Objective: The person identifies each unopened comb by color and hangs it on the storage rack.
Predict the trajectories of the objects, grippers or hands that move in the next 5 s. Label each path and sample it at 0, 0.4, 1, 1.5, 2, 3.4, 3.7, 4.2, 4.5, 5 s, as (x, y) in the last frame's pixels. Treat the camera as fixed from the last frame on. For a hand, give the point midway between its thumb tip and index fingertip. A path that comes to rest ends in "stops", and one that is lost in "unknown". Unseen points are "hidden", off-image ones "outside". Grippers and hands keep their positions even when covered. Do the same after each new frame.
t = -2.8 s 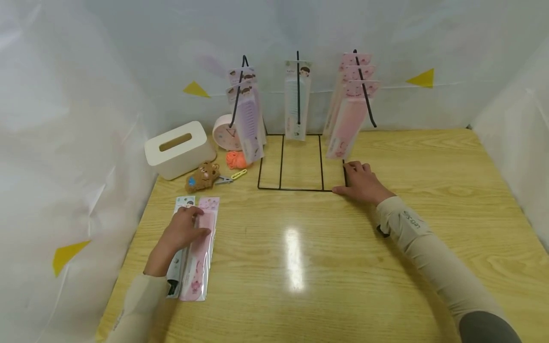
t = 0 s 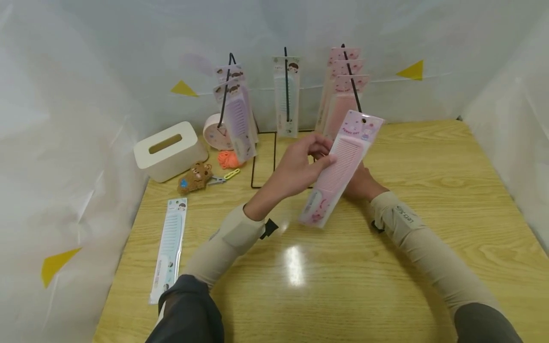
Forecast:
pink packaged comb: (341, 170) (341, 151) (341, 131) stops
light blue packaged comb: (169, 250) (169, 250) (169, 250) (169, 250) (169, 250) (184, 256) (203, 265) (250, 208) (271, 171) (281, 162)
left hand: (336, 154) (335, 139) (336, 122) (294, 161) (210, 195) (188, 248) (207, 248) (248, 207) (269, 178) (277, 166)

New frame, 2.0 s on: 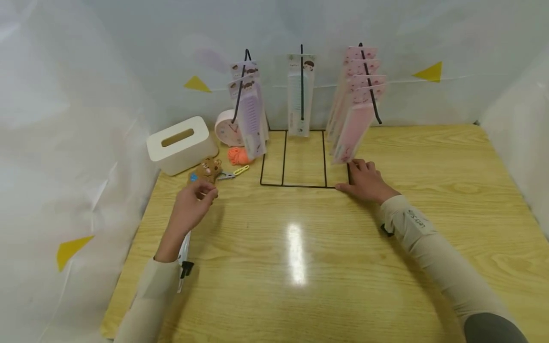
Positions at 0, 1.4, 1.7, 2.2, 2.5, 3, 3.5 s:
light blue packaged comb: (184, 248) (197, 250) (215, 260) (269, 207) (300, 171) (309, 162) (310, 130)
left hand: (220, 191) (197, 243) (215, 243) (258, 204) (281, 176) (290, 165) (294, 136)

